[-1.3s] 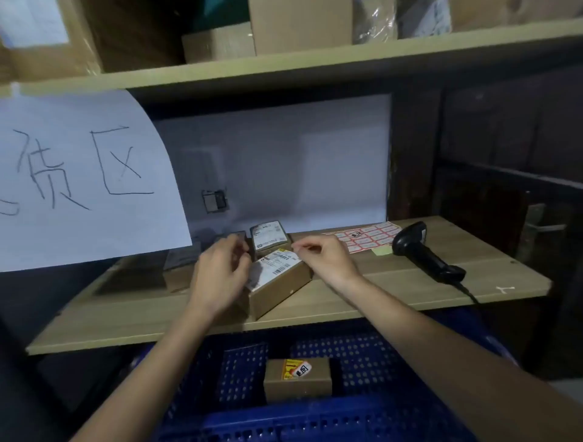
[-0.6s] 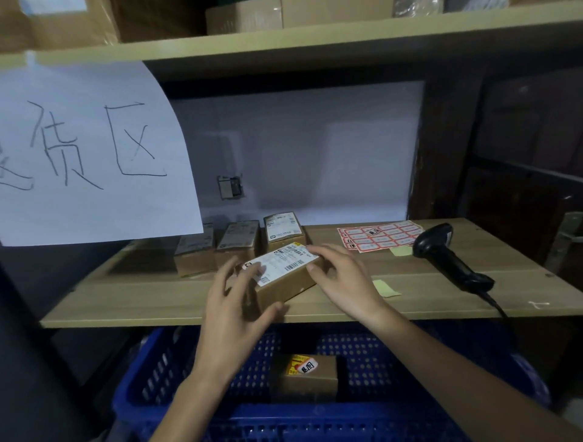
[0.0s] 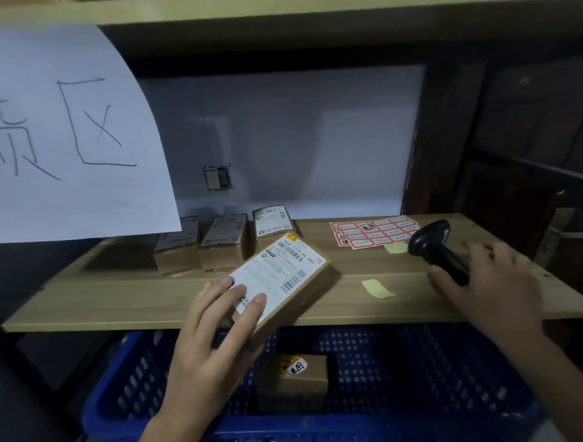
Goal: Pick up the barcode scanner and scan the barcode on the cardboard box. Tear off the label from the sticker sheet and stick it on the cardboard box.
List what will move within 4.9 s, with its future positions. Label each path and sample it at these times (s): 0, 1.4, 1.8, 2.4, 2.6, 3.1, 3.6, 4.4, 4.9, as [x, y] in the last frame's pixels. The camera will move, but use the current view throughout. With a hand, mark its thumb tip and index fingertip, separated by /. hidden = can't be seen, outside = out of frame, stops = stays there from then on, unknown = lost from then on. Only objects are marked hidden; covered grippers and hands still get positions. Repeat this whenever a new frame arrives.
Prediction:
cardboard box with white shipping label: [277, 284] hidden [286, 253] [270, 273] [269, 277] [258, 279] [259, 283] [273, 287] [287, 280]
black barcode scanner: [444, 254] hidden [378, 337] [449, 252] [446, 249] [442, 248] stops
red-bordered label with handwriting: [366, 227] [366, 227] [366, 227] [366, 227] [366, 227] [366, 227] [364, 226] [349, 209] [336, 267]

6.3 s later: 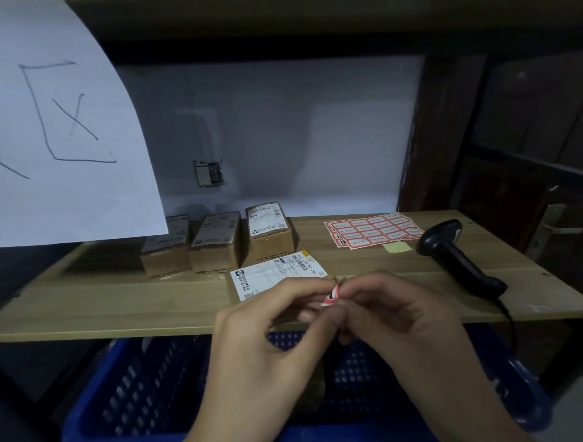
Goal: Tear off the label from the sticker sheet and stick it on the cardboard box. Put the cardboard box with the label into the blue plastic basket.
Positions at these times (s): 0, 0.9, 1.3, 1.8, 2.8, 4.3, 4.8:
cardboard box with white shipping label: [278, 278] [278, 278] [278, 278] [278, 278] [291, 288] [302, 377] [299, 349]
red-bordered label with handwriting: [332, 294] [253, 275] [265, 284] [316, 293] [309, 291] [297, 366] [295, 360]
yellow label backing paper: hidden [361, 224] [372, 231] [364, 230] stops
left hand: [339, 312]/[338, 285] [229, 275]/[241, 276] [241, 282]/[252, 283] [310, 329]/[312, 301] [278, 303]/[260, 255] [284, 374]/[276, 371] [277, 383]/[274, 346]
right hand: [345, 316]/[337, 308] [377, 225]/[372, 232] [378, 232]/[375, 242] [316, 302]/[320, 331] [301, 287]/[337, 309] [379, 370]/[394, 388] [380, 364]/[395, 386]

